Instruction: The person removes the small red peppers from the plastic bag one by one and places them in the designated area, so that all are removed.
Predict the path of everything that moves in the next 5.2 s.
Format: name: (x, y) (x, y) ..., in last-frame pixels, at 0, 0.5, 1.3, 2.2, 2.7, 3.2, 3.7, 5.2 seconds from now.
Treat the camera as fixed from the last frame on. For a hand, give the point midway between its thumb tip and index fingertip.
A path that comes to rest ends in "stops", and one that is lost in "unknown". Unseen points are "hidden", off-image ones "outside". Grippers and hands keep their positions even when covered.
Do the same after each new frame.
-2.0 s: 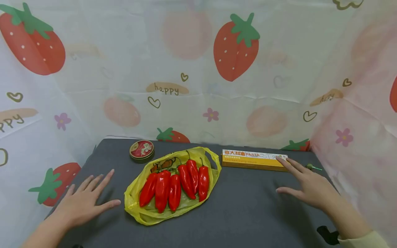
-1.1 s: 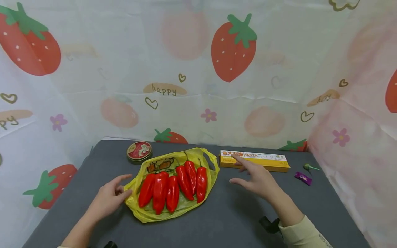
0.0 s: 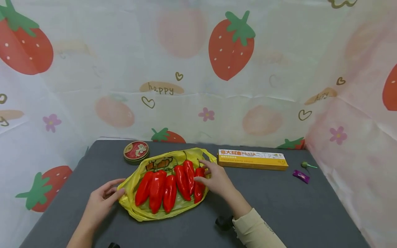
small red pepper: (199, 185) (198, 184) (211, 175) (251, 181) (273, 187) (288, 197) (294, 200) hidden
right hand: (194, 166) (191, 170) (204, 160) (241, 165) (263, 170) (275, 180) (278, 183) (247, 168)

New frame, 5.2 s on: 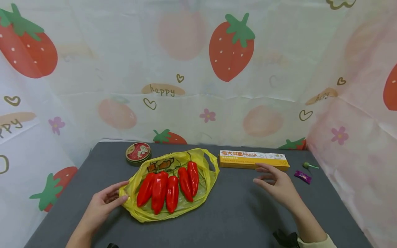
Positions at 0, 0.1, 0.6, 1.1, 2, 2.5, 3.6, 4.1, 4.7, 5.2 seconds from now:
small red pepper: (194, 178) (194, 178) (194, 178) (194, 178) (193, 178) (193, 178) (223, 179) (240, 182) (274, 194) (280, 200)
right hand: (248, 168) (243, 168) (221, 167) (203, 167) (188, 162) (189, 163) (216, 163) (232, 165) (261, 175) (266, 183)

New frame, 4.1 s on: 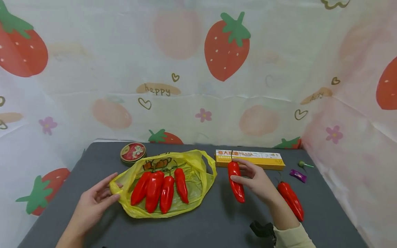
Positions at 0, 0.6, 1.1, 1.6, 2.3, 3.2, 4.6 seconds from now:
small red pepper: (236, 182) (270, 193) (277, 200) stops
right hand: (228, 165) (256, 175) (262, 183) (262, 183) (257, 176) (211, 170) (174, 171)

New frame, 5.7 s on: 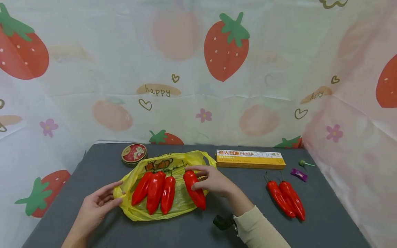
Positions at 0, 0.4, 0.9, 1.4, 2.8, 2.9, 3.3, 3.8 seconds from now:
small red pepper: (194, 189) (211, 193) (238, 191) (256, 193) (271, 200) stops
right hand: (186, 175) (202, 176) (226, 171) (245, 175) (257, 178) (255, 175) (235, 172) (211, 170)

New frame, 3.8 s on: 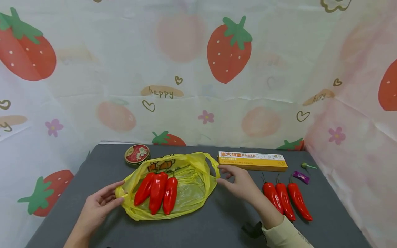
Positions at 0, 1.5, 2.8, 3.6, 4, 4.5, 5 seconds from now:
small red pepper: (170, 196) (170, 195) (184, 184) (211, 182) (225, 183) (243, 185) (253, 191)
right hand: (213, 171) (168, 177) (178, 166) (202, 166) (216, 165) (233, 167) (242, 172)

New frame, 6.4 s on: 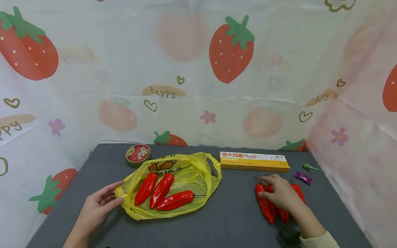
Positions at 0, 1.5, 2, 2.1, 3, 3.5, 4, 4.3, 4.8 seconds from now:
small red pepper: (176, 200) (176, 200) (176, 200) (176, 200) (190, 189) (213, 185) (230, 187) (245, 192) (253, 198)
right hand: (252, 182) (196, 178) (184, 190) (184, 192) (193, 166) (215, 158) (223, 168) (234, 173) (240, 180)

